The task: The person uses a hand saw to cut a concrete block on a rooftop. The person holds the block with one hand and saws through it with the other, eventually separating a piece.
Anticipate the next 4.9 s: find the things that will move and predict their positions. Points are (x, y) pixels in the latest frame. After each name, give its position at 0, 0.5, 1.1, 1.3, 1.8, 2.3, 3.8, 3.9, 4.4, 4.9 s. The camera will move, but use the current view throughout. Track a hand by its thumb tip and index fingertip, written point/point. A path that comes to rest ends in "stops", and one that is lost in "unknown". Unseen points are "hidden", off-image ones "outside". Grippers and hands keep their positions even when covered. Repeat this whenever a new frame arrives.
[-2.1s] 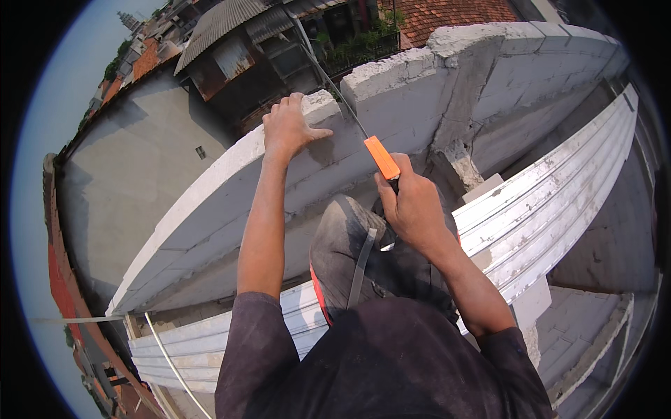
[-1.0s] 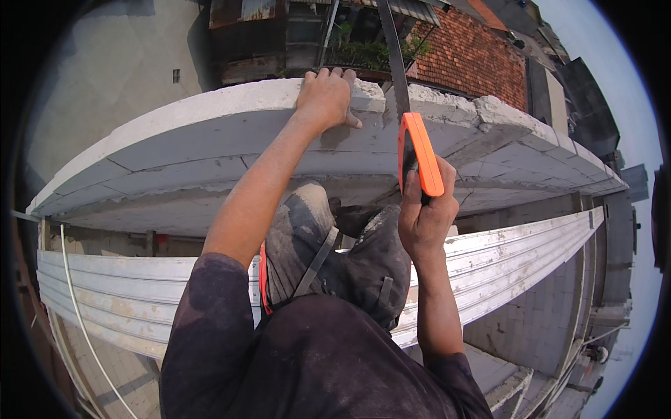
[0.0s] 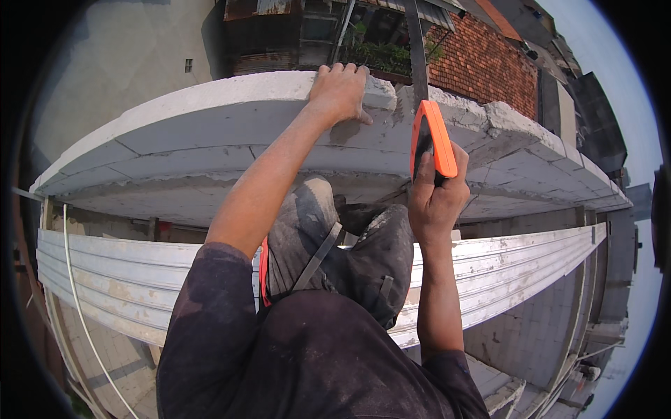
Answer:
hand saw with orange handle: (424, 105) (416, 110) (404, 118) (423, 101) (420, 117) (462, 98) (420, 131) (413, 133) (407, 131) (425, 132)
left hand: (366, 121)/(361, 72) (364, 121)/(359, 72) (365, 121)/(360, 72) (362, 122)/(357, 73) (360, 120)/(356, 71) (352, 119)/(351, 70) (358, 118)/(356, 70) stops
right hand: (426, 154)/(436, 141) (425, 151)/(433, 140) (411, 148)/(422, 140) (425, 152)/(438, 140) (423, 157)/(433, 147) (456, 149)/(460, 139) (427, 166)/(432, 157) (420, 163)/(425, 155) (412, 167)/(418, 164) (430, 175)/(432, 166)

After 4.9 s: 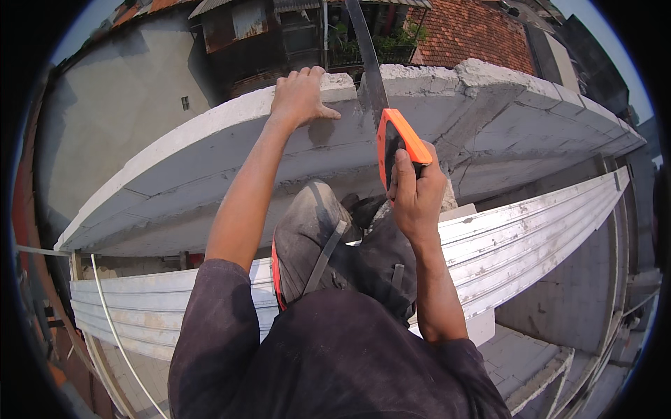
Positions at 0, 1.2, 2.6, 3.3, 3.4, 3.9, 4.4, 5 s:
hand saw with orange handle: (384, 112) (373, 123) (394, 88) (384, 102) (395, 78) (406, 92) (412, 106) (394, 126)
right hand: (400, 153)/(402, 143) (390, 154)/(391, 149) (408, 121)/(409, 125) (394, 107)/(397, 124) (403, 107)/(406, 110) (412, 136)/(406, 127) (409, 152)/(409, 150) (402, 155)/(407, 152)

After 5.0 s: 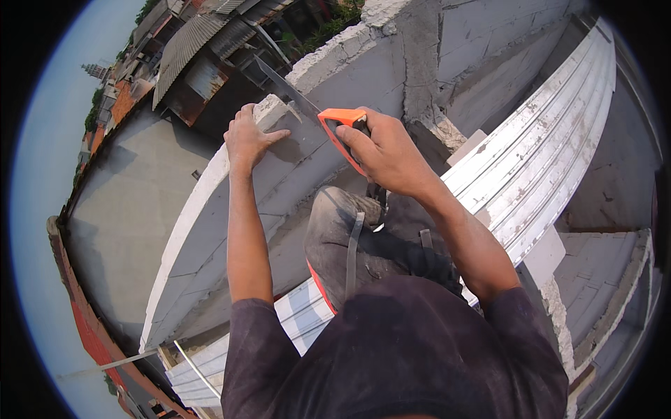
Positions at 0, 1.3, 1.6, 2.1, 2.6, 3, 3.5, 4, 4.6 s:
hand saw with orange handle: (320, 115) (301, 110) (313, 121) (298, 96) (286, 87) (279, 86) (299, 118) (296, 120) (299, 104)
right hand: (340, 136)/(350, 128) (327, 160)/(339, 143) (334, 144)/(345, 134) (323, 128)/(335, 122) (306, 105)/(321, 109) (292, 97)/(314, 107) (310, 130)/(326, 127) (312, 119)/(325, 121) (328, 138)/(332, 135)

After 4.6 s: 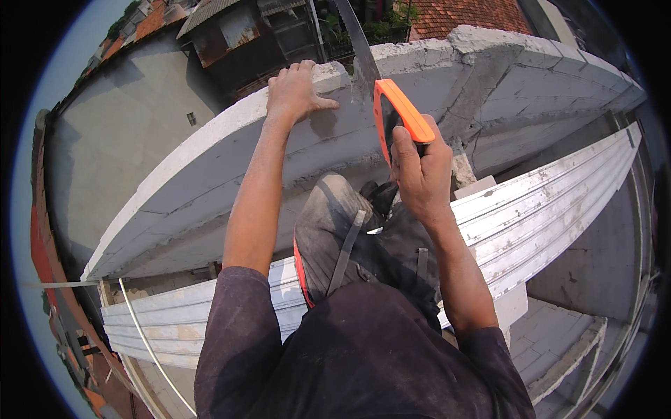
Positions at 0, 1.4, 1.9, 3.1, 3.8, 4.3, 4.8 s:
hand saw with orange handle: (379, 85) (386, 72) (398, 75) (384, 75) (386, 125) (493, 182) (470, 201)
left hand: (334, 107)/(309, 66) (328, 106)/(305, 65) (328, 107)/(306, 66) (328, 107)/(306, 66) (339, 106)/(313, 65) (343, 100)/(326, 52) (373, 177)/(370, 154)
right hand: (395, 130)/(393, 128) (400, 95)/(398, 110) (408, 123)/(406, 131) (402, 101)/(398, 119) (410, 155)/(407, 163) (480, 250)/(473, 243) (448, 271)/(458, 259)

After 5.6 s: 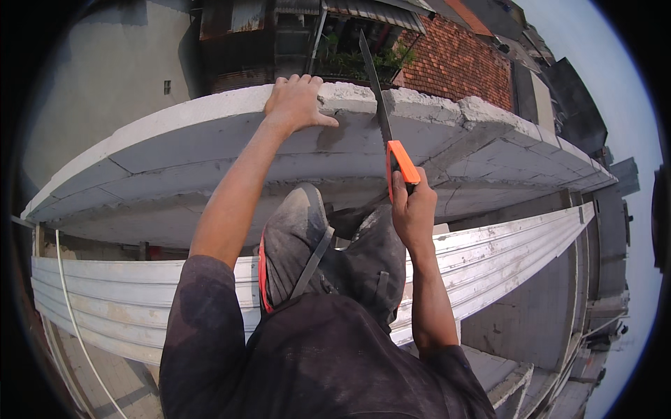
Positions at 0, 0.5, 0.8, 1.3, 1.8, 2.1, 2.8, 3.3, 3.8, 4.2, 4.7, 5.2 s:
hand saw with orange handle: (390, 142) (383, 135) (401, 104) (402, 98) (404, 97) (389, 130) (406, 121) (413, 138) (477, 216) (450, 189) (398, 128) (390, 130)
left hand: (333, 126)/(317, 84) (335, 125)/(318, 83) (332, 126)/(315, 85) (331, 127)/(313, 86) (331, 128)/(313, 84) (333, 126)/(317, 85) (329, 126)/(314, 85) (329, 125)/(314, 82) (360, 134)/(364, 92) (361, 189)/(360, 167) (327, 82)/(306, 82) (331, 86)/(312, 87)
right hand: (396, 176)/(401, 176) (393, 160)/(397, 164) (410, 157)/(409, 162) (405, 153)/(407, 157) (411, 155)/(411, 157) (412, 152)/(407, 166) (426, 163)/(417, 171) (431, 185)/(422, 189) (454, 258)/(453, 257) (443, 248)/(445, 232) (406, 146)/(406, 149) (405, 152)/(401, 155)

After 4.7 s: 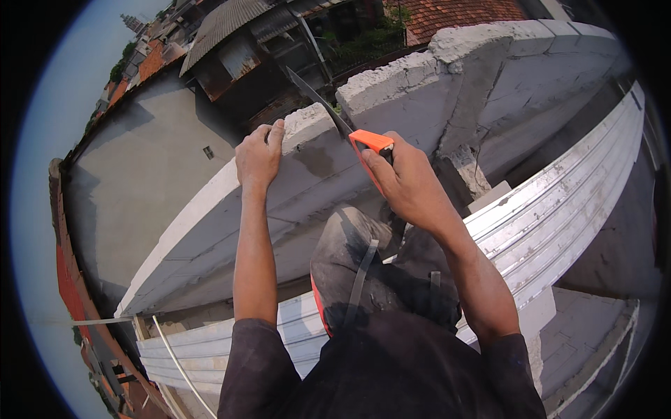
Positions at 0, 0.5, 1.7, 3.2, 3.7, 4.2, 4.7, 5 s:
hand saw with orange handle: (351, 136) (351, 139) (375, 171) (318, 106) (350, 117) (432, 134) (570, 211) (538, 229)
left hand: (281, 121)/(271, 127) (286, 122)/(277, 129) (287, 132)/(278, 134) (283, 121)/(274, 126) (282, 122)/(273, 127) (270, 127)/(261, 124) (245, 152)/(244, 165) (245, 161)/(244, 174)
right hand: (366, 153)/(378, 150) (376, 156)/(380, 157) (386, 220)/(403, 192) (345, 150)/(359, 136) (387, 166)/(386, 152) (460, 212)/(473, 173) (556, 227)/(574, 225) (522, 243)/(540, 240)

